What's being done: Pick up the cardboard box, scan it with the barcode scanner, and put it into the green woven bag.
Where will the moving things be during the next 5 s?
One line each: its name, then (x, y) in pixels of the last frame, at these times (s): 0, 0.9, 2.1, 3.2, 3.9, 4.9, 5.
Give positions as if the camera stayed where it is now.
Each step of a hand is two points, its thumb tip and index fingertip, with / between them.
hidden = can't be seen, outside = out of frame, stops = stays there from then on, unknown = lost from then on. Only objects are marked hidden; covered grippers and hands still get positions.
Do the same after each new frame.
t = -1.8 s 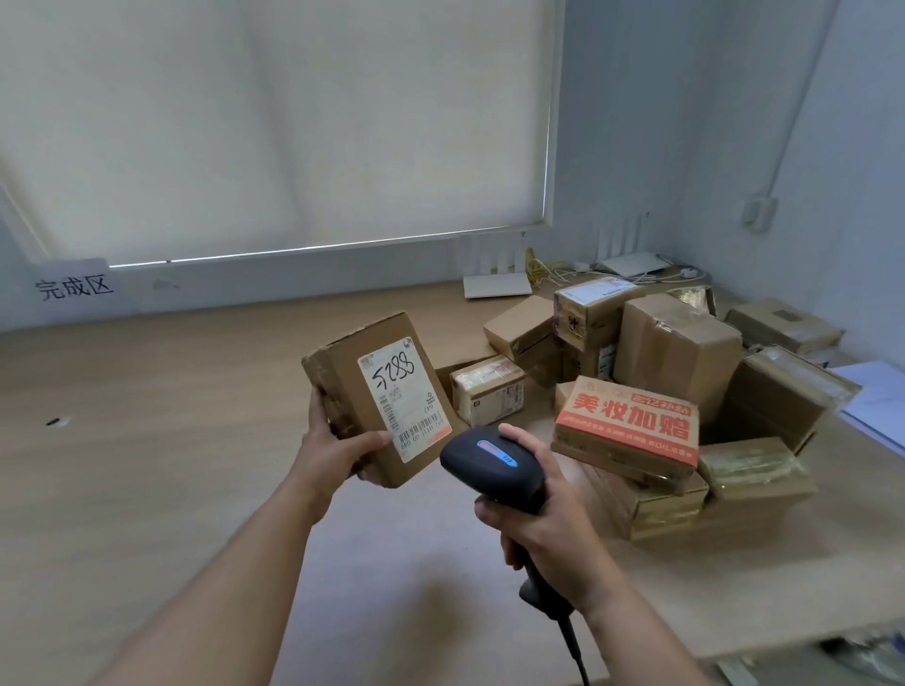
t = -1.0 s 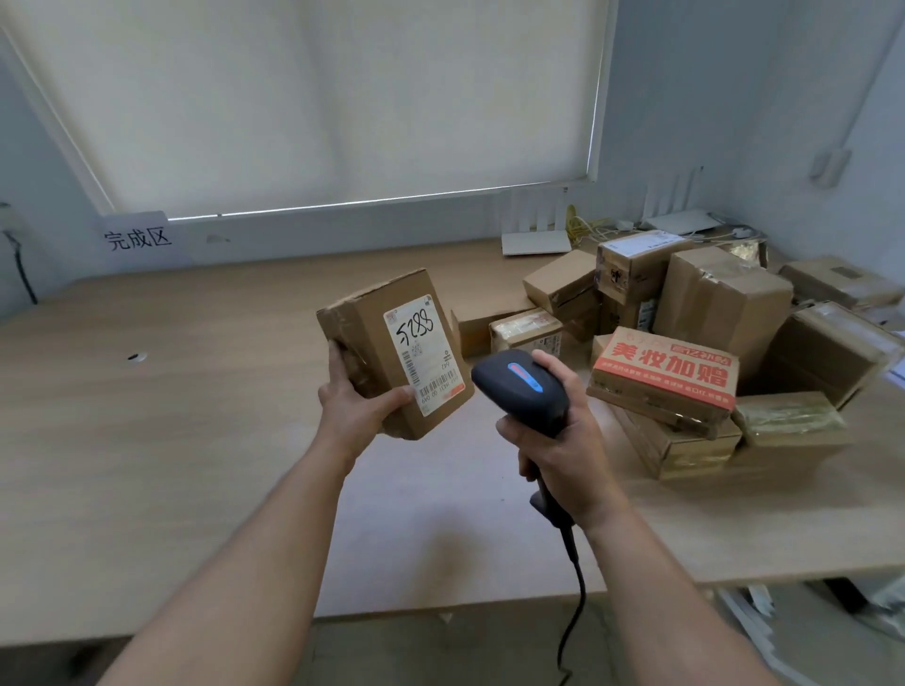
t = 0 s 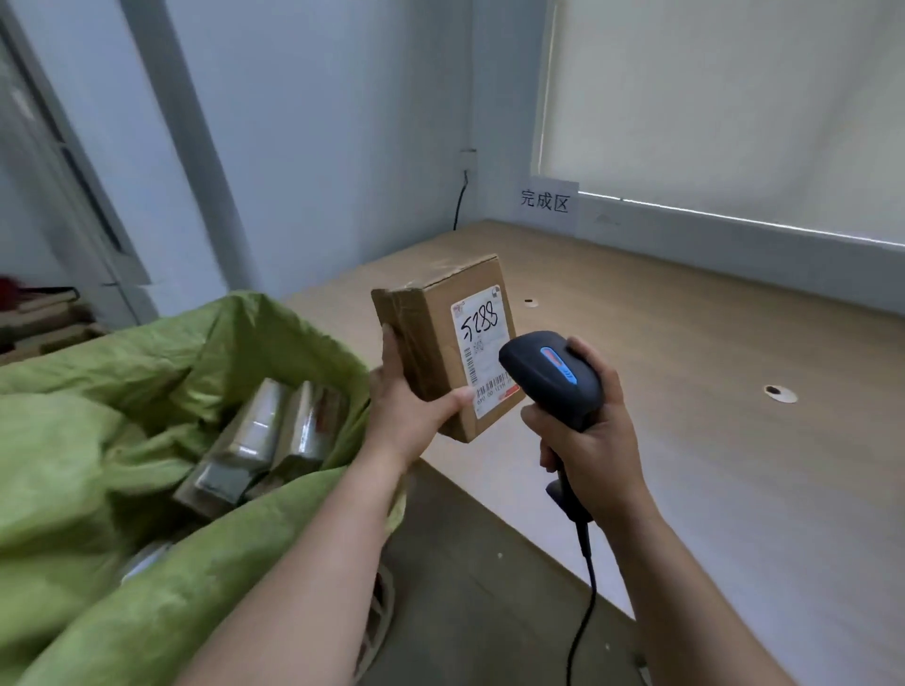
black barcode scanner: (556, 388) (237, 357) outside outside outside outside outside
cardboard box marked 5288: (450, 347) (143, 440) hidden hidden hidden hidden hidden
left hand: (473, 389)/(400, 319) (143, 420)/(42, 390) (799, 469)/(753, 389) outside outside outside outside
right hand: (528, 414)/(564, 343) (222, 383)/(235, 316) outside unknown

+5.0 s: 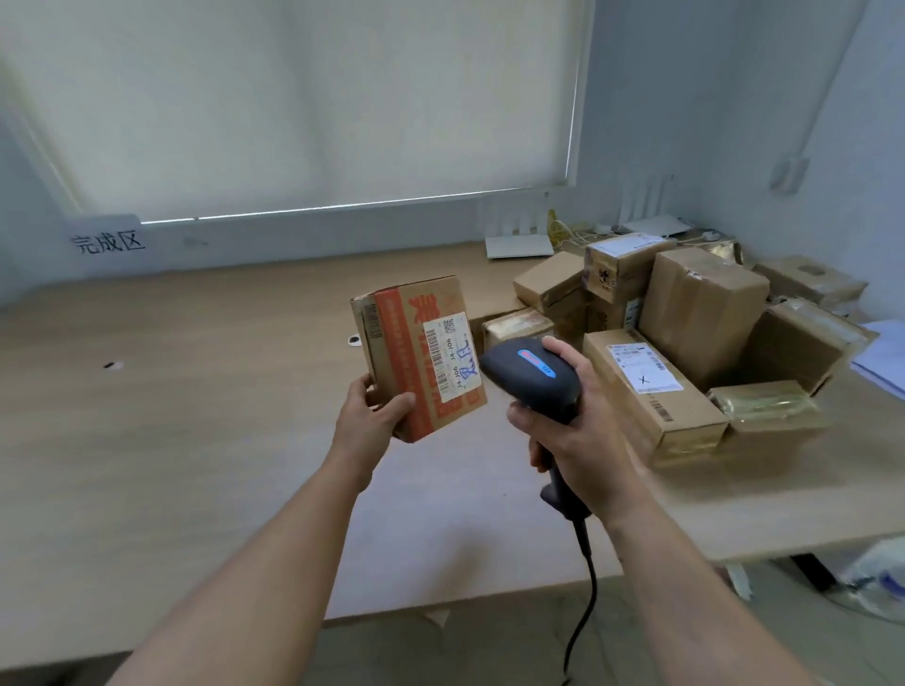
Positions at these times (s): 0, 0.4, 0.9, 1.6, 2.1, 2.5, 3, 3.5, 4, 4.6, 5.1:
black barcode scanner: (536, 386) (381, 436) (196, 491) (208, 499) (273, 474) (288, 462) outside outside outside outside (195, 480)
cardboard box with red print: (420, 358) (301, 385) (160, 421) (147, 435) (186, 420) (161, 409) outside hidden hidden hidden hidden
left hand: (409, 394)/(385, 374) (259, 387)/(253, 358) (127, 397)/(138, 360) (120, 405)/(132, 371) (159, 388)/(170, 356) (151, 435)/(121, 392) outside unknown
right hand: (510, 412)/(536, 342) (363, 477)/(369, 388) (173, 544)/(184, 441) (187, 550)/(193, 449) (252, 522)/(258, 426) (267, 502)/(270, 414) outside outside outside outside (177, 527)/(178, 429)

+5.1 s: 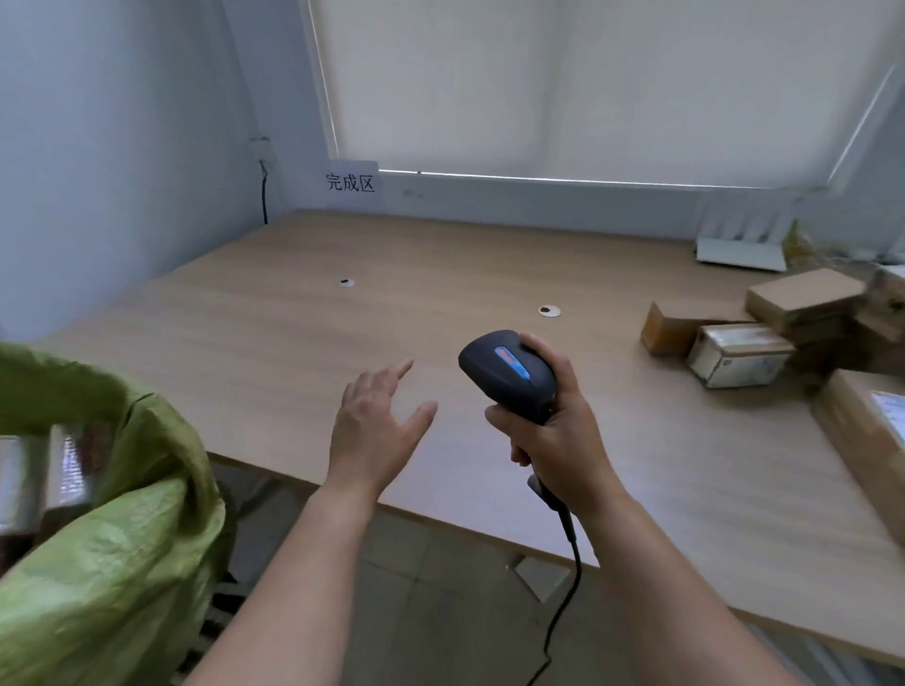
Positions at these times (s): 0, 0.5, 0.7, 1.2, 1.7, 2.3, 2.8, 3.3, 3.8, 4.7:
black barcode scanner: (515, 383) (750, 385) (783, 367) (778, 307) (757, 309) (741, 327) (766, 369) (782, 370) (783, 365) (774, 371)
cardboard box with orange tape: (679, 324) (679, 324) (679, 324) (679, 324) (688, 331) (642, 362) (656, 405) (656, 401) (642, 393) (628, 317)
left hand: (430, 398)/(407, 355) (634, 390)/(616, 343) (670, 376)/(655, 331) (695, 319)/(691, 283) (684, 328)/(687, 298) (631, 355)/(624, 331) (644, 395)/(627, 375) (660, 416)/(639, 378) (657, 400)/(633, 362) (642, 351)/(608, 305)
right hand: (491, 415)/(513, 339) (708, 406)/(768, 337) (743, 386)/(798, 323) (747, 321)/(796, 276) (730, 317)/(770, 287) (715, 341)/(752, 300) (737, 384)/(779, 338) (751, 385)/(795, 336) (752, 380)/(797, 332) (744, 389)/(777, 335)

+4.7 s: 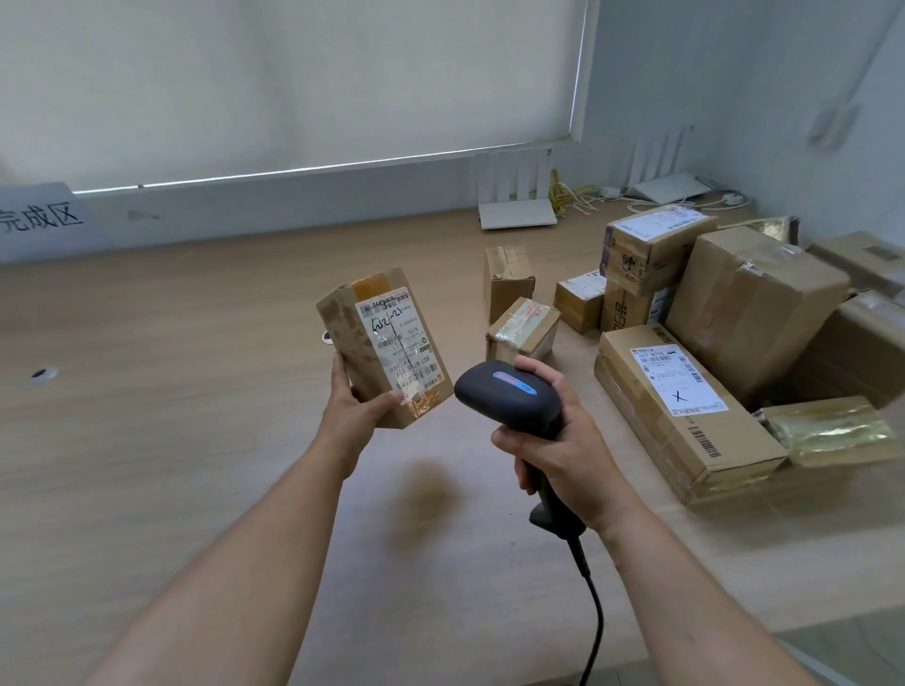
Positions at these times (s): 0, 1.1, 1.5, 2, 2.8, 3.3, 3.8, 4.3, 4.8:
black barcode scanner: (518, 407) (543, 439) (556, 438) (569, 440) (541, 480) (523, 500) (506, 505) (298, 547) outside
cardboard box with orange tape: (385, 349) (365, 364) (374, 367) (384, 369) (363, 372) (356, 373) (329, 399) (79, 524) hidden
left hand: (401, 396)/(352, 346) (387, 420)/(321, 356) (396, 421)/(333, 354) (395, 429)/(339, 362) (370, 403)/(329, 373) (362, 398)/(322, 371) (338, 415)/(290, 393) (137, 526)/(64, 504) outside
right hand: (494, 437)/(510, 362) (513, 479)/(528, 387) (526, 481)/(540, 386) (538, 482)/(554, 386) (515, 530)/(526, 422) (499, 548)/(509, 444) (473, 549)/(494, 448) (270, 603)/(276, 485) outside

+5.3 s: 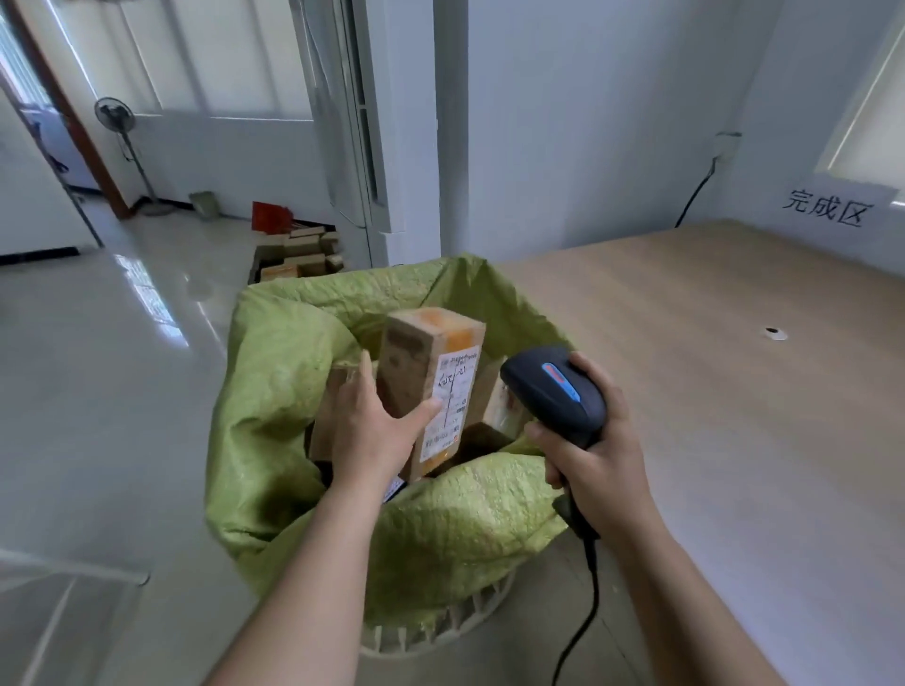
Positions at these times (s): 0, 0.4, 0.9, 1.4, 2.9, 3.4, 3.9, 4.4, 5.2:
black barcode scanner: (559, 403) (621, 422) outside hidden hidden hidden hidden hidden hidden
cardboard box with orange tape: (428, 389) (445, 417) (435, 419) stops
left hand: (436, 395)/(360, 346) (498, 387)/(447, 341) (797, 458)/(762, 390) outside unknown
right hand: (530, 432)/(565, 355) (586, 448)/(629, 376) outside unknown

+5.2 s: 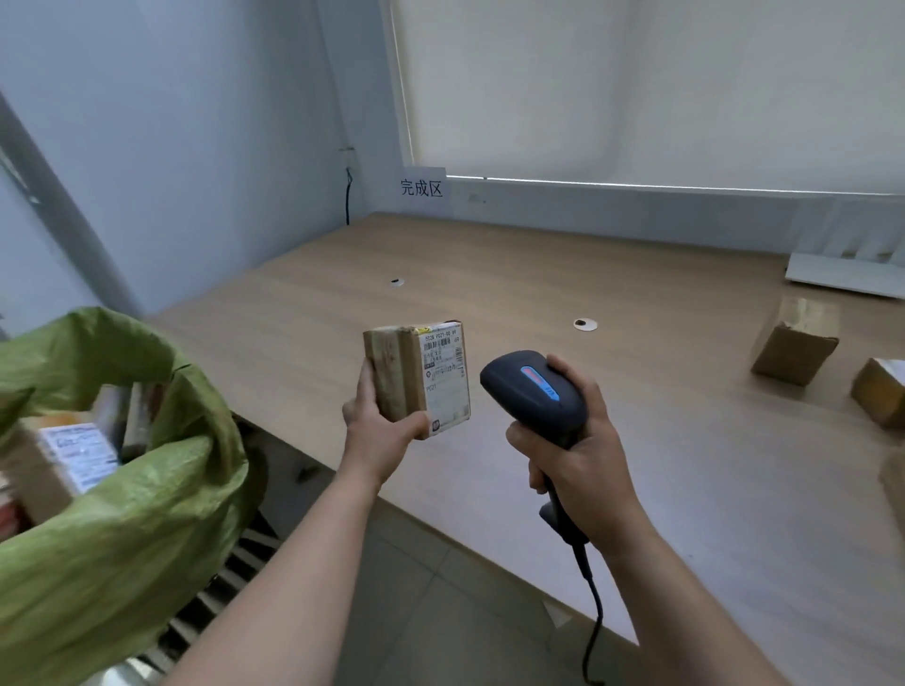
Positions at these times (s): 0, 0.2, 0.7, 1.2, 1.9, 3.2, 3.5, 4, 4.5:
black barcode scanner: (540, 407) (465, 394) (210, 354) (66, 333) (137, 318) (807, 411) (904, 389) outside outside
small box with clear tape and white label: (417, 378) (361, 379) (111, 368) outside outside hidden hidden hidden hidden
left hand: (424, 420)/(371, 351) (373, 419)/(311, 355) (142, 399)/(56, 365) outside (111, 335)/(72, 300) (689, 411)/(674, 337) (752, 386)/(739, 316) (800, 328)/(793, 275) (843, 338)/(829, 296)
right hand: (512, 437)/(540, 360) (442, 426)/(463, 349) (203, 385)/(193, 317) (53, 359)/(57, 300) (133, 344)/(126, 289) (752, 425)/(839, 358) (846, 401)/outside (878, 339)/outside (874, 338)/outside

